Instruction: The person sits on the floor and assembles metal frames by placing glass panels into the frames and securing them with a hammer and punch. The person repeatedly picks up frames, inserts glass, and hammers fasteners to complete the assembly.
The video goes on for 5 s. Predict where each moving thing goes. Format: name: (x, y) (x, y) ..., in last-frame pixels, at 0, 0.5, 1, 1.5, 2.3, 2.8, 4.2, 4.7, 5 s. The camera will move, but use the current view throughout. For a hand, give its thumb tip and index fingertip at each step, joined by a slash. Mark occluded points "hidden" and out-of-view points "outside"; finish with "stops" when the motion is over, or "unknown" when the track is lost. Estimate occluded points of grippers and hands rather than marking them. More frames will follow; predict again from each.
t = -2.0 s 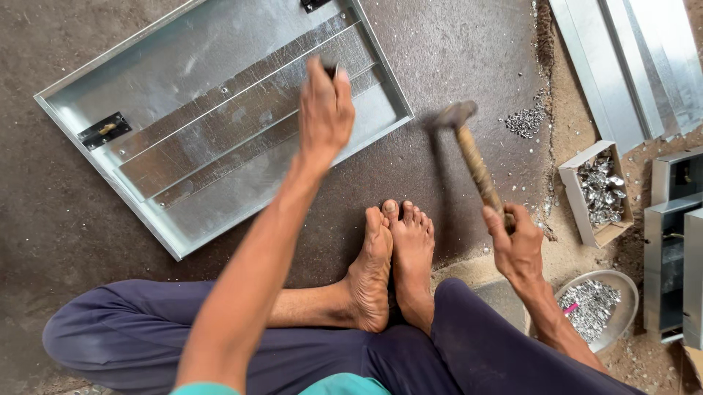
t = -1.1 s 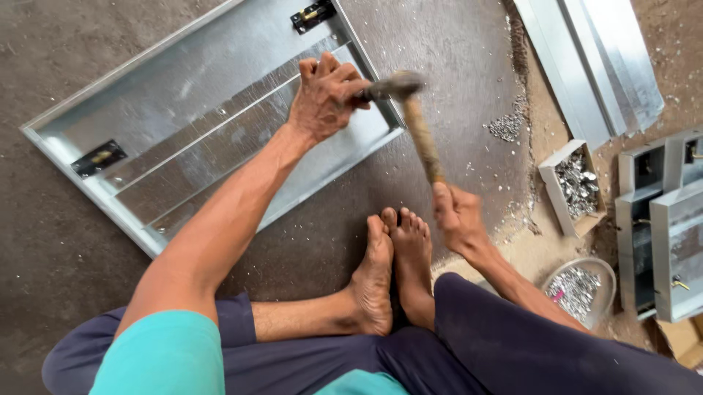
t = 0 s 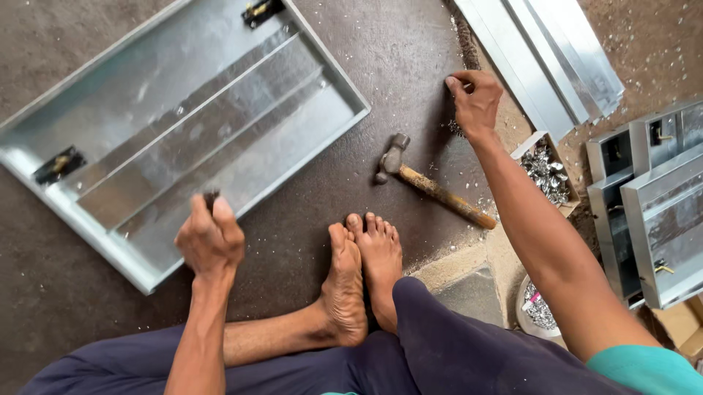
wooden-handled hammer: (434, 189) (434, 189) (427, 190) (315, 158) (335, 145) (327, 146) (394, 172) stops
steel punch: (210, 202) (109, 144) (250, 171) (200, 153) (259, 115) (160, 80) (367, 198) stops
metal tray frame with latches: (187, 129) (150, 132) (219, 136) (218, 119) (218, 119) (218, 119) outside outside (682, 202)
left hand: (220, 201)/(217, 203) (164, 124)/(140, 144) (280, 175)/(257, 178) (223, 149)/(221, 137) (258, 110)/(264, 94) (176, 76)/(164, 62) (582, 231)/(668, 216) (465, 208)/(466, 198) (362, 158)/(362, 147)
right hand: (454, 73)/(458, 71) (265, 130)/(256, 115) (454, 215)/(470, 201) (366, 189)/(375, 203) (372, 185)/(385, 203) (362, 171)/(383, 189) (683, 207)/(664, 195) outside/(701, 237) (478, 138)/(468, 131)

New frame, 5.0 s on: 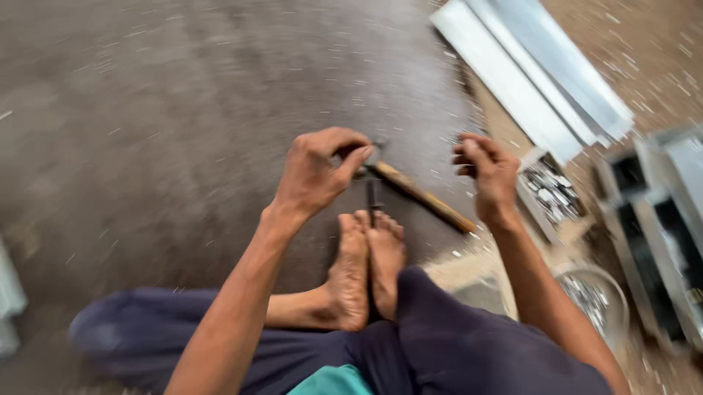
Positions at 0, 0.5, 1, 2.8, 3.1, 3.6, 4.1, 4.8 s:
metal tray frame with latches: hidden hidden outside (256, 144) (253, 144) (240, 165) (216, 188) (207, 177)
folded sheet-metal strip: hidden hidden hidden (299, 135) (269, 144) (245, 163) (245, 163) (215, 174)
right hand: (475, 146)/(466, 141) outside outside (299, 99)/(288, 102) (356, 125)/(340, 80) (361, 130)/(357, 102) (443, 140)/(445, 137) (310, 109)/(327, 121)

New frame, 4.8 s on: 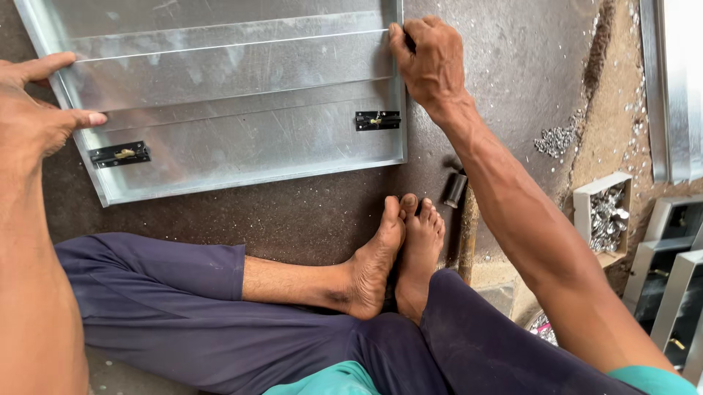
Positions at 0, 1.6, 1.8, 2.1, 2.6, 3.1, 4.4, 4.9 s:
wooden-handled hammer: (468, 225) (527, 143) (486, 100) (453, 47) (493, 69) (451, 103) (492, 166) (492, 166)
steel punch: (454, 190) (366, 5) outside outside (407, 3) outside (99, 92) (107, 92)
metal tray frame with latches: (231, 82) (251, 67) (251, 67) (251, 67) (251, 67) (251, 67) (254, 63) (288, 59)
folded sheet-metal strip: (233, 71) (374, 50) stops
left hand: (103, 116)/(69, 59) (399, 11)/(389, 14) unknown
right hand: (392, 28)/(406, 52) (502, 199)/(487, 209) (485, 160)/(473, 179) (466, 120)/(455, 142) (497, 129)/(485, 150) (457, 156)/(456, 170) (423, 90)/(433, 90) (478, 149)/(504, 131)

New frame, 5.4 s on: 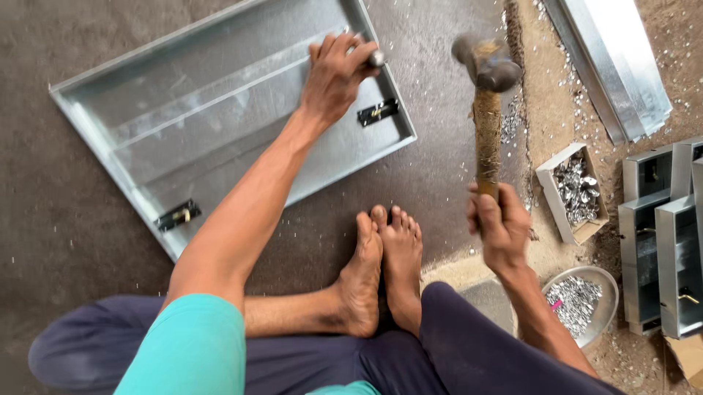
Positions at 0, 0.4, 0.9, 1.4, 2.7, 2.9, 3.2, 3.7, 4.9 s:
wooden-handled hammer: (488, 143) (494, 116) (554, 120) (460, 184) (441, 198) (441, 198) (441, 198) (389, 139) (378, 118)
steel punch: (372, 60) (370, 73) (356, 47) (320, 41) (153, 70) (173, 82) (277, 159) (283, 162) (303, 67)
metal tray frame with latches: (236, 115) (236, 115) (236, 115) (236, 115) (272, 57) (275, 62) (281, 108) (281, 113) (270, 82)
left hand: (379, 67)/(383, 48) (375, 81)/(375, 66) (362, 46)/(357, 46) (335, 44)/(323, 38) (182, 49)/(186, 77) (251, 102)/(198, 91) (321, 169)/(283, 166) (319, 168)/(288, 169) (302, 65)/(305, 48)
right hand: (482, 198)/(472, 203) (480, 194)/(476, 193) (531, 150)/(512, 162) (459, 224)/(461, 240) (354, 119)/(355, 102) (325, 121)/(334, 104) (457, 217)/(483, 201) (423, 180)/(421, 186) (437, 156)/(435, 181)

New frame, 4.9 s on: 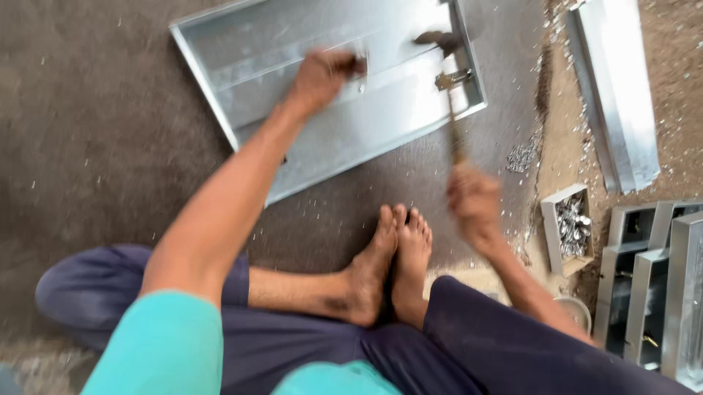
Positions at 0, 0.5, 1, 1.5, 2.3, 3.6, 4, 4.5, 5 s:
wooden-handled hammer: (453, 118) (502, 95) (477, 195) (518, 226) (518, 226) (481, 196) (473, 123) (517, 114) (442, 107)
steel punch: (357, 66) (307, 7) (340, 52) (329, 89) (311, 144) (364, 36) (358, 36) (398, 74) (350, 25)
metal tray frame with latches: (330, 77) (330, 77) (330, 77) (407, 23) (250, 75) (260, 95) stops
left hand: (357, 64)/(363, 49) (316, 2)/outside (349, 62)/(339, 57) outside (335, 171)/(308, 150) (369, 46)/(360, 37) (375, 41)/(360, 29) (408, 88)/(403, 70) (373, 29)/(355, 25)
right hand: (468, 169)/(459, 192) (490, 145)/(468, 162) (478, 227)/(477, 236) (478, 110)/(459, 120) (496, 130)/(501, 128) (476, 223)/(495, 220) (453, 183)/(450, 191) (477, 174)/(469, 182) (448, 158)/(445, 173)

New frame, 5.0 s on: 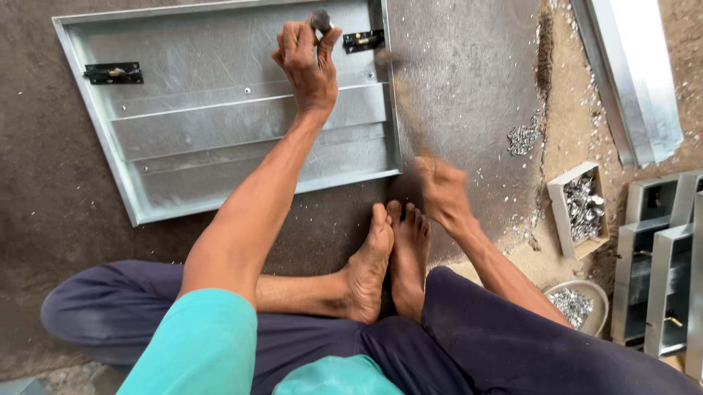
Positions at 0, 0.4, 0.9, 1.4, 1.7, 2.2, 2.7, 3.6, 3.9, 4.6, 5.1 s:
wooden-handled hammer: (409, 118) (495, 211) (474, 196) (474, 196) (474, 196) (484, 207) (448, 160) (444, 150) (474, 216) (472, 191) (472, 204)
steel punch: (321, 23) (358, 133) (359, 149) (363, 159) (373, 159) (363, 68) (398, 59) (378, 28) (309, 84) (283, 137) (313, 143)
metal tray frame with latches: (239, 108) (239, 108) (237, 109) (236, 115) (248, 115) (270, 100) (270, 100) (270, 100) (270, 100) (295, 87) (297, 97)
left hand: (346, 25)/(327, 22) (374, 144)/(359, 125) (377, 166)/(354, 149) (372, 170)/(354, 158) (378, 157)/(366, 155) (387, 79)/(376, 84) (411, 68)/(411, 55) (392, 28)/(379, 14) (323, 96)/(326, 97) (323, 166)/(281, 139) (347, 160)/(315, 149)
right hand: (439, 155)/(438, 169) (495, 234)/(496, 235) (519, 124)/(523, 127) (407, 93)/(408, 87) (435, 116)/(439, 107) (482, 236)/(495, 237) (455, 203)/(449, 218) (461, 184)/(455, 191) (481, 237)/(485, 240) (417, 141)/(414, 127) (456, 205)/(477, 183)

